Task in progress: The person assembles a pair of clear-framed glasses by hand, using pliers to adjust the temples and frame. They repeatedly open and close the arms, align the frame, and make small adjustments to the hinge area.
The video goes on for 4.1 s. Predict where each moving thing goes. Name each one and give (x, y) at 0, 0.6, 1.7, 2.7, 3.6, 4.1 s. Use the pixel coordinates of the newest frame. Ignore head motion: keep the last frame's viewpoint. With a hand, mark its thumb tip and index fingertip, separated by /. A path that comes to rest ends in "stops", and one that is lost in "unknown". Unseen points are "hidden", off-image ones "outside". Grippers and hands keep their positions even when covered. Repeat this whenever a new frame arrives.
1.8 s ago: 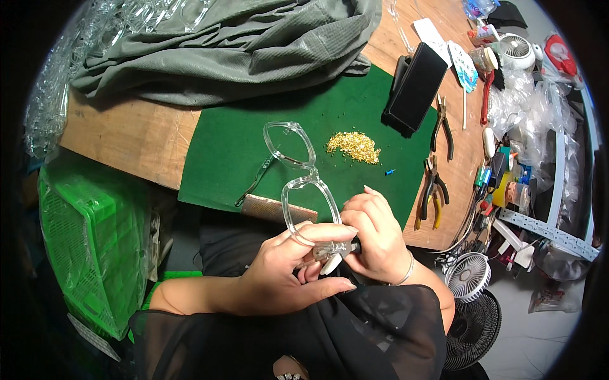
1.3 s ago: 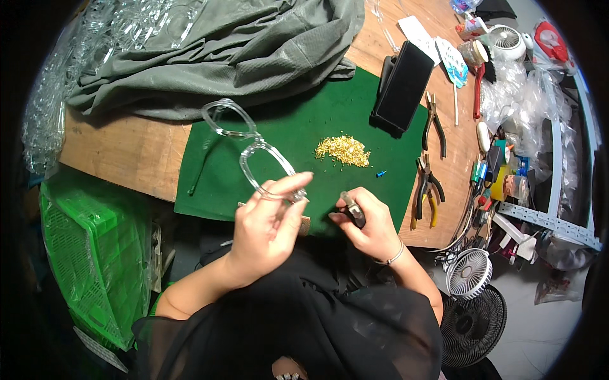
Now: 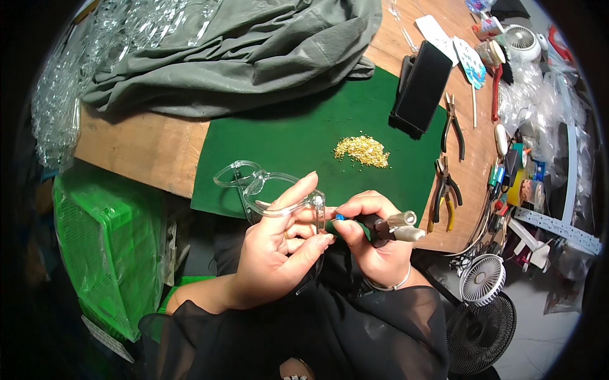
clear eyeglass frame: (264, 185) (260, 187) (248, 181) (294, 194) (294, 195) (297, 190)
black-handled pliers with white padded jaws: (388, 227) (378, 245) (359, 164) (395, 268) (400, 270) (374, 247)
small blue pin tool: (339, 218) hidden (399, 166) stops
left hand: (323, 241)/(307, 174) (324, 236)/(307, 172) (310, 251)/(298, 194) (338, 272)/(341, 198) (336, 280)/(344, 206) (331, 274)/(342, 214)
right hand: (329, 224)/(338, 209) (326, 213)/(340, 209) (356, 173)/(361, 167) (335, 245)/(347, 236) (332, 253)/(350, 242) (372, 246)/(368, 227)

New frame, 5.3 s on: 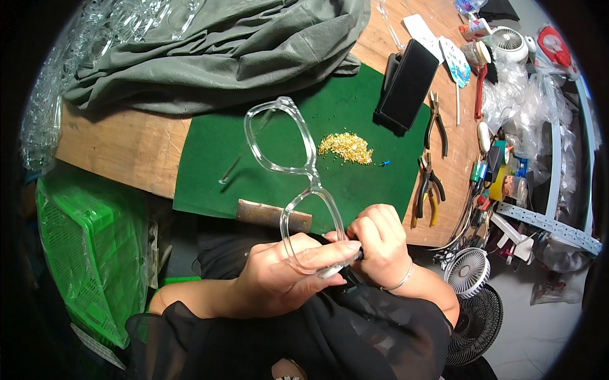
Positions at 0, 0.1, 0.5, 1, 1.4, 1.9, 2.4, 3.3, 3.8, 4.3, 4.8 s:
clear eyeglass frame: (309, 179) (304, 177) (275, 176) (302, 158) (339, 147) (330, 146) (331, 154) (318, 157) (298, 170) (287, 147) (269, 154)
black-handled pliers with white padded jaws: (352, 256) (351, 252) (355, 223) (375, 206) (365, 185) (351, 186) (351, 187) (349, 198) (323, 225) (327, 191) (333, 167)
left hand: (340, 280)/(354, 245) (339, 272)/(351, 238) (320, 261)/(326, 208) (325, 234)/(342, 195) (160, 258)/(152, 247) (222, 274)/(219, 273) (227, 277)/(227, 276) (211, 301)/(210, 302) (289, 233)/(290, 178) (297, 222)/(268, 152) (295, 248)/(234, 148)
right hand: (346, 237)/(354, 232) (346, 234)/(353, 231) (345, 227)/(350, 207) (340, 226)/(332, 215) (338, 203)/(339, 208) (320, 205)/(323, 207) (320, 204)/(323, 204) (310, 217)/(310, 219) (300, 232)/(299, 227) (338, 201)/(341, 165) (335, 176)/(336, 167)

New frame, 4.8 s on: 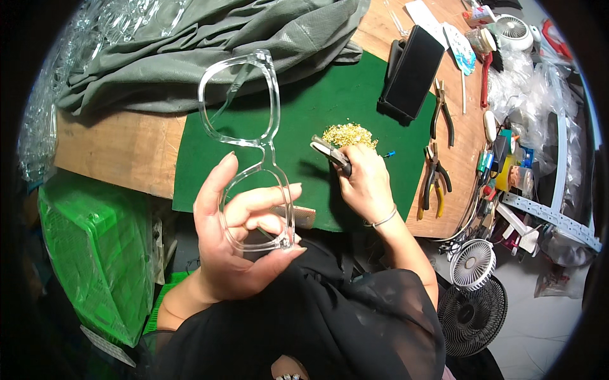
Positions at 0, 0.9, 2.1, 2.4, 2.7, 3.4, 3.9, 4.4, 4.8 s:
clear eyeglass frame: (265, 153) (317, 154) (335, 174) (349, 195) (348, 200) (359, 215) (363, 221) (295, 162) (278, 155)
black-handled pliers with white padded jaws: (336, 159) (384, 277) (397, 275) (365, 245) (362, 248) (359, 256) (354, 252) (372, 210) (349, 164)
left hand: (297, 250)/(226, 149) (325, 246)/(279, 151) (331, 258)/(286, 167) (342, 283)/(305, 188) (343, 290)/(315, 208) (342, 281)/(327, 227) (337, 271)/(324, 230) (306, 243)/(255, 166) (298, 242)/(229, 161)
right hand: (338, 168)/(338, 159) (324, 248)/(338, 241) (345, 260)/(354, 238) (368, 245)/(361, 225) (370, 247)/(358, 226) (371, 242)/(369, 234) (362, 236)/(366, 234) (356, 221)/(353, 193) (355, 176)/(351, 163)

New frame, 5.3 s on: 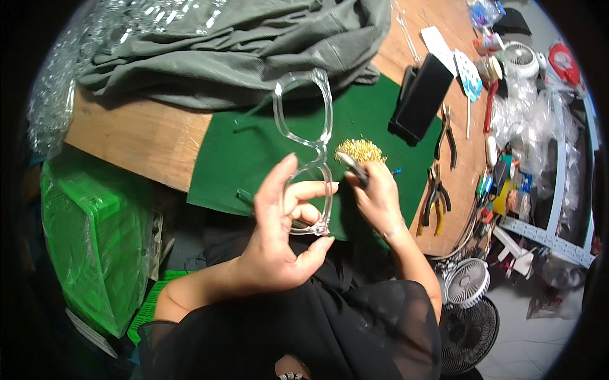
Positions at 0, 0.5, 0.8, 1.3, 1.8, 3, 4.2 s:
clear eyeglass frame: (319, 155) (348, 168) (357, 172) (365, 179) (361, 183) (351, 179) (363, 201)
black-handled pliers with white padded jaws: (356, 170) (404, 264) (407, 265) (410, 262) (398, 279) (382, 241) (366, 252)
left hand: (328, 245)/(288, 153) (344, 252)/(321, 168) (346, 254)/(332, 174) (346, 258)/(338, 182) (341, 261)/(332, 183) (339, 254)/(325, 181) (349, 294)/(333, 202)
right hand: (351, 179)/(356, 174) (345, 250)/(355, 238) (346, 256)/(358, 244) (346, 259)/(359, 245) (340, 264)/(355, 249) (340, 245)/(344, 238) (363, 254)/(363, 237)

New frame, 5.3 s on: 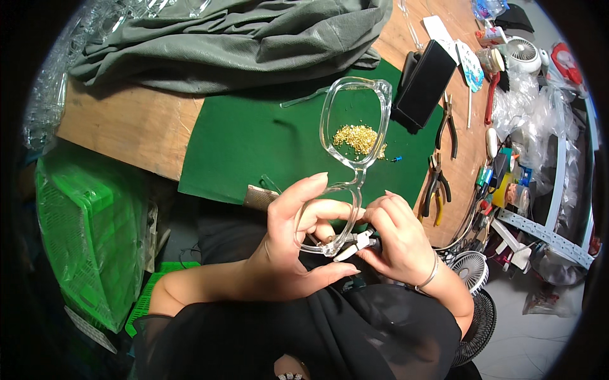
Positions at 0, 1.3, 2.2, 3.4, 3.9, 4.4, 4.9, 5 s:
clear eyeglass frame: (358, 176) (294, 206) (324, 252) (329, 250) (317, 252) (319, 251) (320, 246) (312, 243)
black-handled pliers with white padded jaws: (364, 241) (360, 165) (404, 264) (419, 255) (372, 250) (370, 250) (369, 238) (379, 228)
left hand: (350, 274)/(317, 170) (289, 245)/(297, 238) (338, 269)/(347, 225) (341, 274)/(355, 235) (333, 271)/(343, 240) (332, 270)/(342, 242) (337, 261)/(341, 231) (331, 260)/(337, 226)
right hand: (357, 247)/(361, 221) (359, 174)/(361, 165) (347, 227)/(361, 221) (353, 241)/(368, 226) (357, 270)/(356, 265) (354, 269)/(362, 267) (354, 256)/(368, 257) (363, 245)/(369, 238)

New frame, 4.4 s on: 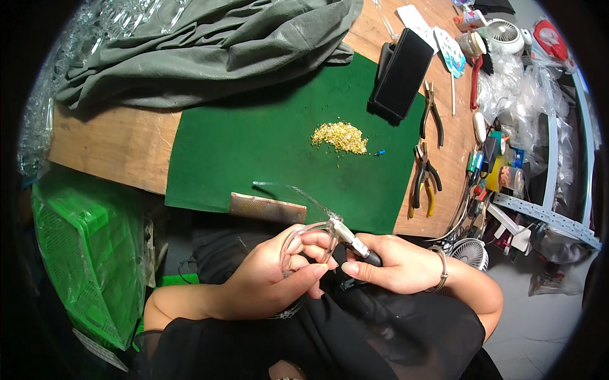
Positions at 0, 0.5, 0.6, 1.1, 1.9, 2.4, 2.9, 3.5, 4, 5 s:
clear eyeglass frame: (304, 253) (305, 247) (296, 246) (284, 241) (306, 238) (313, 256) (321, 253) (322, 257) (313, 260) (308, 253)
black-handled pliers with white padded jaws: (358, 247) (356, 236) (366, 225) (352, 191) (347, 161) (396, 255) (410, 246) (409, 236) (366, 254) (362, 246)
left hand: (319, 270)/(327, 242) (323, 261)/(325, 231) (317, 261)/(321, 226) (309, 259)/(312, 212) (322, 254)/(326, 210) (332, 271)/(336, 231) (332, 277)/(342, 234) (330, 282)/(341, 241) (329, 280)/(339, 249) (323, 272)/(327, 243)
right hand: (342, 269)/(352, 266) (341, 255)/(358, 255) (350, 243)/(357, 235) (350, 197)/(352, 173) (343, 171)/(348, 166) (335, 229)/(346, 223) (342, 239)/(353, 226) (348, 243)/(357, 225) (350, 278)/(349, 272) (349, 269)/(349, 267)

